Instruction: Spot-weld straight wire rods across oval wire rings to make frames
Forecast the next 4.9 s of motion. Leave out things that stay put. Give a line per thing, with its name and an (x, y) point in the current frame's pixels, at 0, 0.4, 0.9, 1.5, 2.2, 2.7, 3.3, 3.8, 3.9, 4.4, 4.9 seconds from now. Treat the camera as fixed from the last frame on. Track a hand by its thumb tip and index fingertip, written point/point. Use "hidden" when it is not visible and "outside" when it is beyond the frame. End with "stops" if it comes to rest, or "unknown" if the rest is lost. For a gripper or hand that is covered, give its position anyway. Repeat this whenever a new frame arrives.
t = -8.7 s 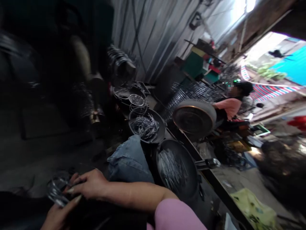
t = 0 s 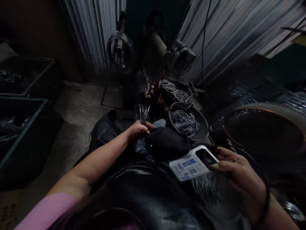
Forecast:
white power bank with cable: (194, 164) (215, 168) (192, 126) (204, 140) (184, 128) (177, 137) (178, 140) (169, 139) (167, 140) (165, 142) (163, 144)
black zippered pouch: (166, 143) (163, 143) (168, 140) (167, 143) (158, 145) (169, 148) (167, 149) (169, 146) (168, 146) (166, 147) (159, 144)
bundle of wire rings: (142, 116) (144, 114) (143, 122) (149, 121) (137, 129) (149, 122) (152, 120) (154, 122) (153, 122) (152, 126) (147, 125)
left hand: (148, 132)/(157, 128) (156, 130)/(158, 121) (162, 137)/(156, 127) (150, 137)/(151, 135) (134, 140)/(137, 136) (157, 137)/(156, 134) (158, 133)/(158, 132) (159, 135)/(158, 134) (159, 135)/(157, 134) (158, 139)/(157, 138) (154, 137)/(154, 134)
right hand: (212, 166)/(210, 150) (234, 170)/(233, 162) (206, 128)/(212, 131) (221, 146)/(226, 148) (197, 131)/(197, 126) (189, 137)/(188, 134) (191, 143)/(190, 139) (180, 138)/(177, 135) (181, 140)/(179, 138) (204, 153)/(200, 148) (164, 149)/(165, 148)

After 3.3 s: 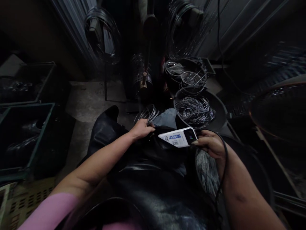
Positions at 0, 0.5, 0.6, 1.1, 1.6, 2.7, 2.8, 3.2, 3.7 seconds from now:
white power bank with cable: (178, 138) (165, 139) (163, 140) (161, 142) (161, 142) hidden hidden hidden hidden
black zippered pouch: (165, 148) (166, 146) (164, 146) (163, 147) (156, 143) (147, 143) (147, 143) (146, 145) (151, 147)
bundle of wire rings: (147, 116) (148, 119) (147, 119) (145, 123) (141, 123) (134, 129) (135, 129) (134, 129) (141, 130)
left hand: (155, 130)/(155, 129) (155, 133)/(153, 132) (154, 134)/(153, 132) (153, 138)/(152, 136) (149, 135)/(150, 132) (136, 143)/(137, 140) (136, 142)/(137, 139) (135, 143)/(136, 141) (146, 148)/(147, 143)
right hand: (194, 142)/(193, 137) (178, 137)/(176, 133) (179, 140)/(178, 137) (213, 153)/(209, 145) (161, 149)/(163, 146) (145, 143)/(148, 137) (144, 143)/(148, 136) (147, 145)/(144, 139) (150, 145)/(147, 145)

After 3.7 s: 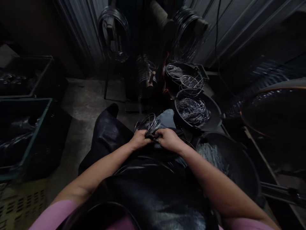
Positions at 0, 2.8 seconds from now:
left hand: (153, 142)/(154, 138) (146, 123)/(152, 120)
right hand: (158, 139)/(154, 139) (205, 138)/(205, 132)

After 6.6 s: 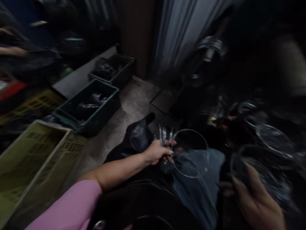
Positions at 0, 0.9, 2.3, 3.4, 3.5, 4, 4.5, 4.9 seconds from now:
bundle of wire rings: (164, 139) (185, 137) (204, 123) (202, 121) (202, 122) (178, 125) (180, 121) (184, 117)
oval wire ring frame: (190, 153) (210, 155) (240, 141) (239, 140) (241, 140) (204, 144) (206, 141) (212, 135)
bunch of straight wire rods: hidden (202, 147) (220, 132) (221, 131) (230, 133) (207, 144) (207, 142) (211, 135)
left hand: (174, 154)/(177, 144) (195, 152)/(196, 144) (219, 141)/(220, 133) (219, 138)/(219, 130) (216, 138)/(217, 129) (187, 140)/(188, 131) (188, 136)/(191, 128) (194, 131)/(195, 123)
right hand: (231, 176)/(235, 167) (193, 173)/(194, 152) (212, 156)/(211, 140) (216, 153)/(213, 141) (222, 159)/(225, 142) (208, 168)/(206, 155) (205, 165)/(206, 152) (210, 160)/(210, 147)

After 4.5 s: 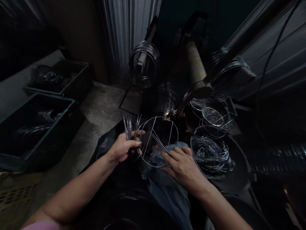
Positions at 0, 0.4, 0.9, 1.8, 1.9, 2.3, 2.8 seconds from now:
bundle of wire rings: (132, 129) (135, 124) (136, 121) (125, 146) (122, 144) (131, 132) (135, 120)
oval wire ring frame: (158, 142) (161, 135) (163, 132) (144, 130) (149, 148) (160, 149) (166, 137)
bunch of straight wire rods: (160, 142) (162, 135) (164, 131) (138, 124) (162, 123) (181, 134) (187, 123)
left hand: (141, 143)/(144, 133) (145, 136)/(147, 127) (147, 133)/(149, 124) (129, 141)/(142, 145) (125, 140)/(141, 142) (148, 141)/(149, 135) (153, 130)/(153, 125)
right hand: (162, 166)/(161, 153) (164, 159)/(163, 147) (167, 156)/(165, 143) (151, 136)/(152, 138) (161, 140)/(162, 144) (171, 141)/(172, 147) (174, 128)/(177, 134)

